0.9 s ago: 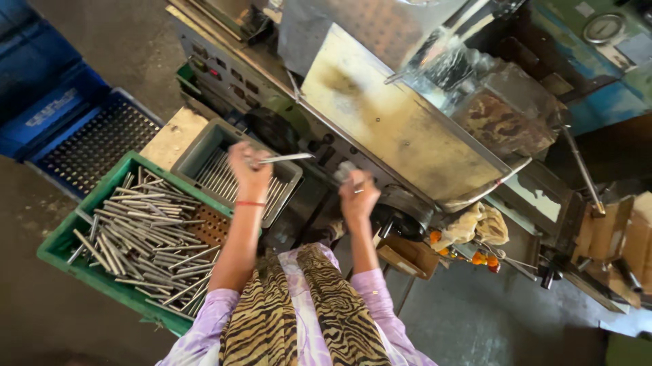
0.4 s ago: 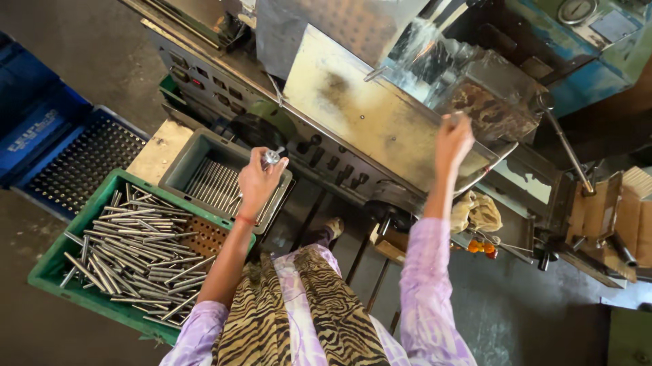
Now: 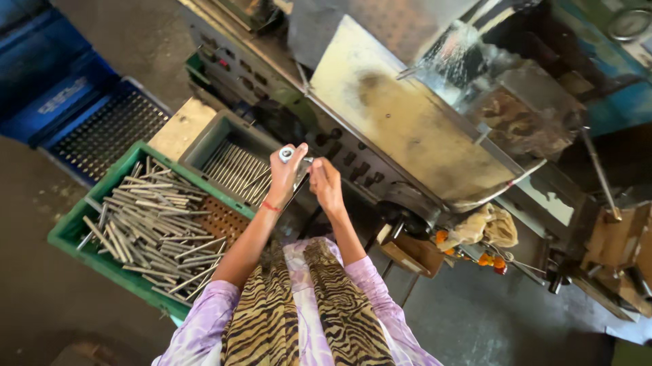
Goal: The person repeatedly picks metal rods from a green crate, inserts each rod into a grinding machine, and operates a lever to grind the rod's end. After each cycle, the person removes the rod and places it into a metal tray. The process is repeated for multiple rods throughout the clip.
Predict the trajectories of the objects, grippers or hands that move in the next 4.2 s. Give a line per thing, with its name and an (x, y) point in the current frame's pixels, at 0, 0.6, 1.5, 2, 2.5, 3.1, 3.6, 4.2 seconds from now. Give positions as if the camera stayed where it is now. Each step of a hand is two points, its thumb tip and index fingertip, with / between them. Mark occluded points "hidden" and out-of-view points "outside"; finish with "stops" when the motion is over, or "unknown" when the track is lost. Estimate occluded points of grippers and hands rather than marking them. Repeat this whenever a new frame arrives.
ground steel rod: (286, 156) (271, 176) (262, 184) (262, 184) hidden hidden hidden hidden
steel rod: hidden hidden hidden hidden (276, 174) (352, 227) (367, 296) (421, 315)
steel ring clamp with bolt: (288, 155) (273, 174) (340, 147) (346, 189) (321, 181) (359, 223) (400, 271) (427, 308)
left hand: (302, 145)/(295, 162) (290, 162)/(273, 172) (260, 189)/(259, 170) (204, 197)/(203, 195) (279, 179)/(278, 179) (367, 232)/(365, 213) (411, 279)/(410, 276) (441, 327)/(439, 314)
right hand: (320, 159)/(312, 169) (300, 164)/(296, 172) (351, 162)/(355, 158) (355, 201)/(357, 196) (334, 196)/(337, 189) (387, 237)/(377, 232) (419, 297)/(416, 295) (455, 342)/(442, 322)

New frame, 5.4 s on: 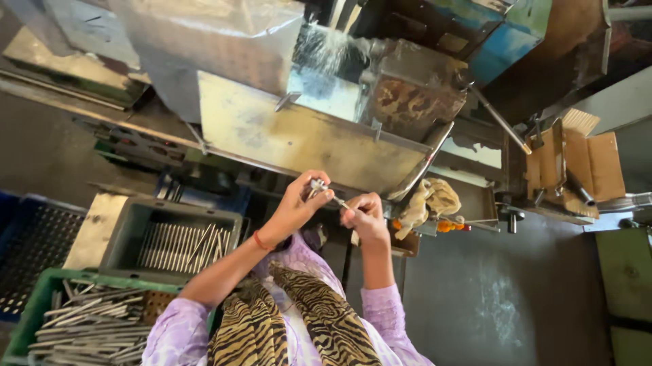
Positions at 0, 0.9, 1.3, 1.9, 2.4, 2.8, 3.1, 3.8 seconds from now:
steel rod: (313, 191) (355, 42) (359, 42) (354, 21) (349, 16) (351, 14) (353, 12) (374, 1)
steel rod: hidden (353, 13) (351, 23) (352, 24) (339, 15) (341, 16) (344, 14) (359, 14)
steel ring clamp with bolt: (319, 186) (343, 21) (346, 20) (343, 9) (332, 6) (333, 5) (335, 4) outside
steel ring clamp with bolt: hidden (335, 6) (337, 9) (337, 9) (323, 8) (323, 7) (326, 7) outside
long steel tailstock lever: (500, 119) (502, 111) (499, 108) (498, 105) (497, 106) (497, 108) (499, 103) (511, 114)
left hand: (332, 192)/(328, 184) (361, 8)/outside (362, 8)/(351, 4) (363, 4)/(346, 1) outside outside outside outside
right hand: (350, 208)/(351, 218) (530, 104)/(528, 124) (534, 106)/(528, 124) (534, 106)/(528, 122) (529, 109)/(523, 124) (529, 115)/(522, 131) (525, 116)/(525, 127) (443, 166)/(445, 161)

